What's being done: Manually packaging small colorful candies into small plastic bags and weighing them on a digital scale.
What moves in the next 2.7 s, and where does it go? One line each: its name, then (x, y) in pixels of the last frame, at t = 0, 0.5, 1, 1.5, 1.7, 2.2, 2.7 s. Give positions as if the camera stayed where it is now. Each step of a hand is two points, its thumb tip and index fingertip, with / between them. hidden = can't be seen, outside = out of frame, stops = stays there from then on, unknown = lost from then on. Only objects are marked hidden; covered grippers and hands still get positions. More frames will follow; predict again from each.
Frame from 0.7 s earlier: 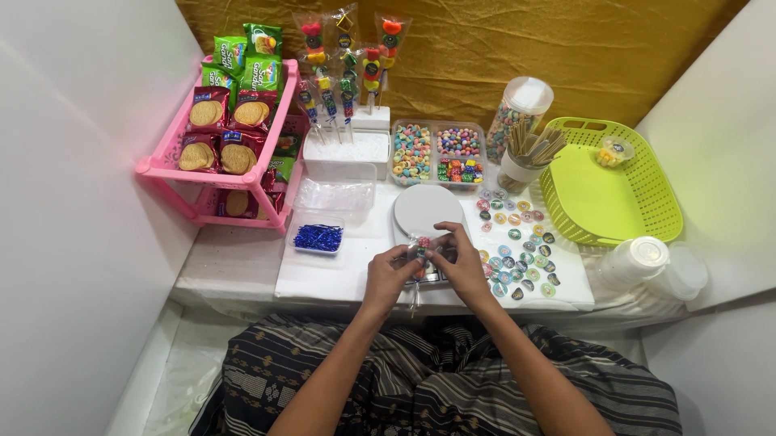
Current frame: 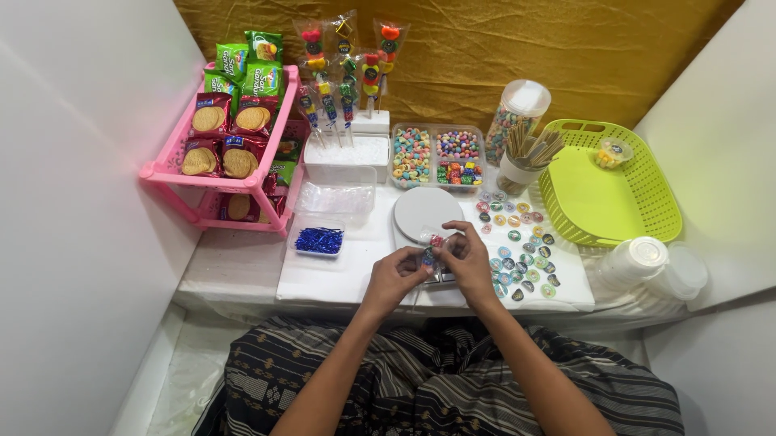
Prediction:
plastic-wrapped colorful candy skewer: (430, 253) (433, 249) (407, 197) (372, 105) (369, 98) stops
left hand: (434, 274)/(426, 257) (431, 276)/(426, 268) (404, 225)/(405, 218) (374, 133)/(373, 125) (368, 122)/(367, 117) stops
right hand: (431, 253)/(443, 228) (436, 245)/(449, 225) (442, 250)/(436, 238) (444, 256)/(436, 242) (444, 257)/(435, 244) stops

